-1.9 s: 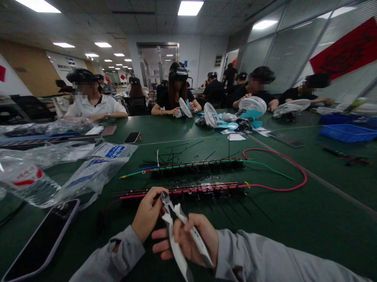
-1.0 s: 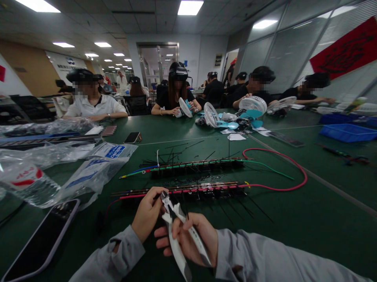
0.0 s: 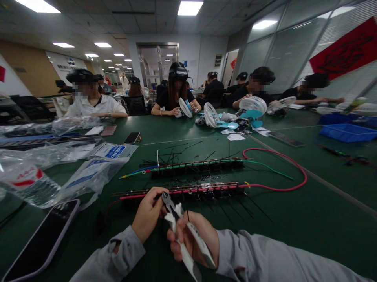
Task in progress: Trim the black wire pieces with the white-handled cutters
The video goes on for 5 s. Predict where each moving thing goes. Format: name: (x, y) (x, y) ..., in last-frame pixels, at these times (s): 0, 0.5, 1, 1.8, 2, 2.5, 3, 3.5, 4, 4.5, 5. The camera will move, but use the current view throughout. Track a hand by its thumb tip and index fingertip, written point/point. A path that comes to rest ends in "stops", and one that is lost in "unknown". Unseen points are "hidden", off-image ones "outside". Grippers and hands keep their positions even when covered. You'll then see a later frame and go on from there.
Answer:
right hand: (180, 221)/(181, 236) (180, 220)/(181, 233) (181, 221)/(183, 238) (188, 225)/(176, 232) (188, 226)/(176, 233) (187, 225)/(175, 232) (185, 222)/(177, 235) (181, 221)/(180, 235) (179, 222)/(181, 235) (184, 222)/(178, 236) (182, 220)/(184, 236)

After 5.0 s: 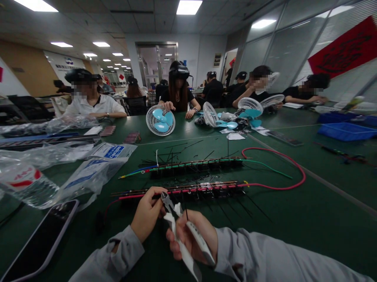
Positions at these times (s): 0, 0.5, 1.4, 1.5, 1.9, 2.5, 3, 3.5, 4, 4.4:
right hand: (181, 220)/(183, 236) (181, 223)/(184, 240) (187, 222)/(176, 232) (186, 223)/(176, 233) (183, 221)/(179, 236) (178, 219)/(180, 236) (177, 220)/(181, 235) (179, 220)/(182, 237) (182, 223)/(178, 239) (181, 223)/(178, 239)

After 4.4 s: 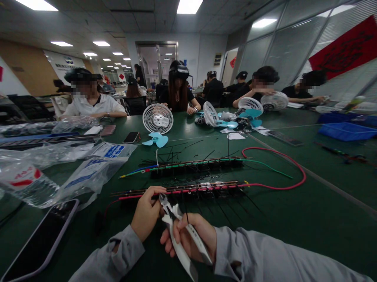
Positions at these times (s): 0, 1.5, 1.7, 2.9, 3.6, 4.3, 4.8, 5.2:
right hand: (181, 223)/(178, 238) (185, 229)/(176, 237) (186, 229)/(174, 235) (182, 227)/(175, 238) (179, 225)/(179, 236) (180, 222)/(180, 238) (183, 224)/(178, 237) (179, 222)/(180, 236)

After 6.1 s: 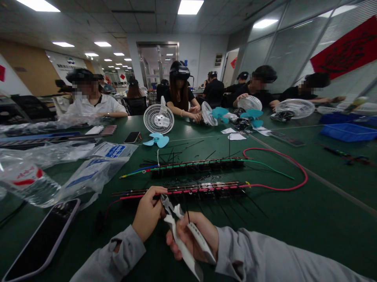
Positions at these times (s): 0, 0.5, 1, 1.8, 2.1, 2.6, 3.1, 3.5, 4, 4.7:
right hand: (183, 219)/(185, 236) (184, 221)/(182, 238) (182, 220)/(183, 238) (183, 222)/(185, 239) (184, 226)/(179, 239) (184, 222)/(182, 239) (186, 226)/(179, 240) (186, 227)/(176, 236) (185, 227)/(177, 238) (184, 226)/(180, 240)

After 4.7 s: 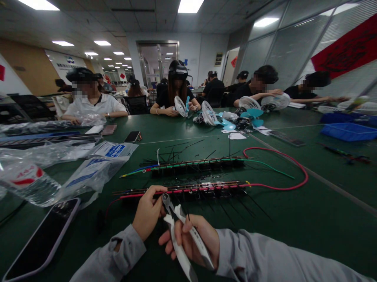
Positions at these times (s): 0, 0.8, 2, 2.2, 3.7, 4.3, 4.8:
right hand: (185, 225)/(180, 239) (185, 227)/(178, 238) (188, 219)/(183, 232) (188, 221)/(181, 231) (181, 216)/(186, 232) (179, 218)/(187, 234) (183, 222)/(185, 240)

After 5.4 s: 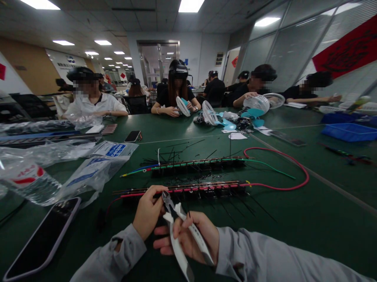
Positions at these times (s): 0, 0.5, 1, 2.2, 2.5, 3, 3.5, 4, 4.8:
right hand: (186, 222)/(176, 233) (186, 221)/(176, 232) (185, 222)/(174, 232) (183, 220)/(166, 231) (183, 220)/(171, 232) (183, 220)/(174, 234) stops

